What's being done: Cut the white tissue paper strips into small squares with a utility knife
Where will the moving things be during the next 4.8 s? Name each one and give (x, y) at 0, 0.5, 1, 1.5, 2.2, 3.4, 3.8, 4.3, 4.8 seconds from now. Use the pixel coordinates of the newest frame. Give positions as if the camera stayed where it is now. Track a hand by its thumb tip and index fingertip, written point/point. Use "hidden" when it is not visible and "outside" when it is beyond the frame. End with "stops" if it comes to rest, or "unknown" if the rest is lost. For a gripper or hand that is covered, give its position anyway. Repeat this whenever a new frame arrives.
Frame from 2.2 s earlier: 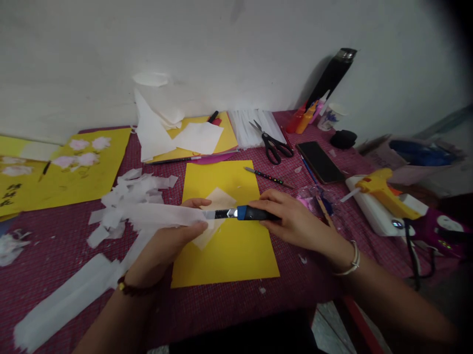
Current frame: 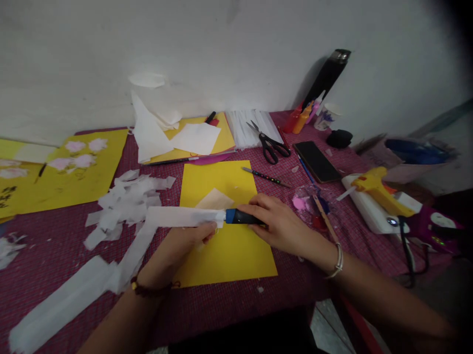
blue and black utility knife: (238, 216) (247, 215) (240, 215) (243, 211) (249, 211) stops
long folded white tissue strip: (185, 217) (185, 216) (191, 214) (196, 211) (198, 211) (201, 210) stops
right hand: (252, 222)/(236, 209) (262, 219)/(242, 209) (254, 221)/(238, 209) (257, 217)/(242, 204) (261, 218)/(245, 206) stops

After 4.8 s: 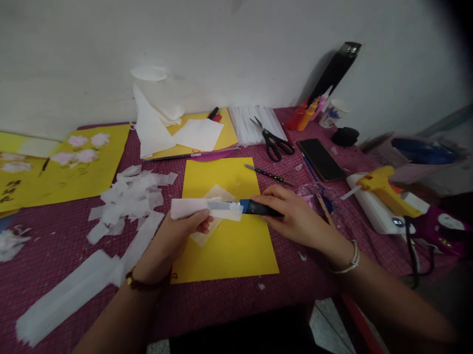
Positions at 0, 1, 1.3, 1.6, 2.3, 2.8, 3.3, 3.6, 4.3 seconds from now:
blue and black utility knife: (251, 206) (250, 208) (250, 211) (248, 210) (253, 218) (253, 215) (249, 217) stops
long folded white tissue strip: (205, 208) (213, 212) (213, 210) (208, 212) (210, 217) (211, 222) (213, 221) stops
left hand: (210, 211)/(208, 220) (215, 217)/(210, 231) (215, 216)/(210, 230) (211, 221)/(207, 233) unknown
right hand: (265, 213)/(249, 200) (262, 216)/(247, 201) (261, 218)/(246, 203) (260, 218)/(246, 204) (259, 223)/(240, 209) (267, 221)/(249, 209) (264, 223)/(244, 210) stops

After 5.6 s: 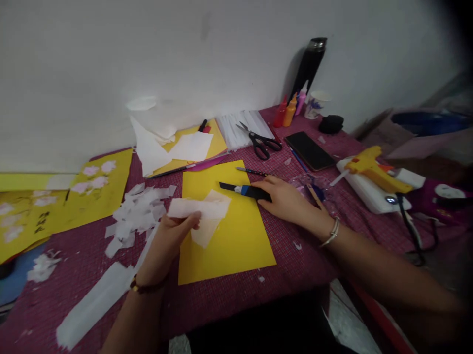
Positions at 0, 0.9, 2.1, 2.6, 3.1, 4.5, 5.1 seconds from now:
long folded white tissue strip: (197, 208) (88, 310) hidden hidden hidden hidden hidden
angled white tissue paper piece: (208, 223) (208, 223) (215, 207) (226, 226) (224, 221) (222, 224) (214, 219)
right hand: (260, 199)/(249, 187) (258, 200)/(248, 189) (256, 200)/(246, 188) (240, 234)/(241, 237) (247, 218)/(237, 210) (246, 216)/(247, 218) (251, 209)/(240, 195)

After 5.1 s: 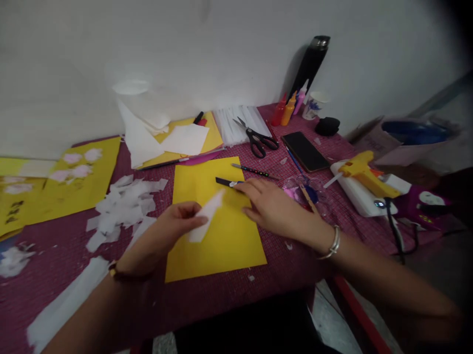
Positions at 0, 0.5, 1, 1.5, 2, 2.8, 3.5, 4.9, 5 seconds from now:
blue and black utility knife: (242, 187) (238, 194) (232, 214) (237, 207) stops
angled white tissue paper piece: (206, 216) (169, 200) (167, 201) (167, 199) (168, 200) (180, 206) (173, 202) (178, 203) (177, 202)
left hand: (211, 221)/(208, 223) (175, 198)/(171, 194) (174, 196)/(170, 196) (179, 197)/(171, 199) (178, 200)/(173, 198) (192, 209)/(186, 201) (192, 204)/(187, 204) stops
right hand: (244, 207)/(235, 192) (246, 204)/(233, 188) (242, 219)/(223, 206) (247, 214)/(230, 200) (245, 216)/(229, 202) stops

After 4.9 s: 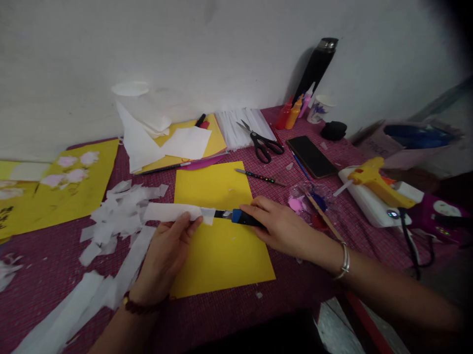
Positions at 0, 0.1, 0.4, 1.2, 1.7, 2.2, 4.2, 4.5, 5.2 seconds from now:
angled white tissue paper piece: (180, 213) (178, 212) (179, 211) (179, 211) (181, 212) (179, 213) (183, 224) (185, 221) (192, 223)
left hand: (195, 212)/(189, 213) (193, 212)/(187, 212) (192, 212)/(186, 211) (189, 213)/(184, 211) (192, 214)/(189, 211) (185, 216)/(181, 213) (193, 229)/(195, 213) (200, 222)/(195, 228) (204, 230)/(204, 213)

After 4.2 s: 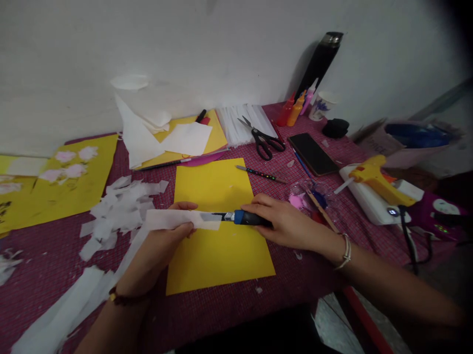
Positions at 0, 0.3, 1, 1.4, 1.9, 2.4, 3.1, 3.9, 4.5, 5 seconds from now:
angled white tissue paper piece: (183, 220) (186, 217) (192, 219) (185, 220) (193, 227) (191, 221) (188, 212) (192, 216) stops
left hand: (194, 225)/(196, 209) (201, 218)/(196, 224) (205, 226)/(205, 209) (195, 227)/(197, 209) (205, 231)/(205, 211) (202, 227)/(204, 210) (199, 229)/(200, 207) (204, 228)/(204, 207) (199, 217)/(197, 207) (194, 219)/(198, 207)

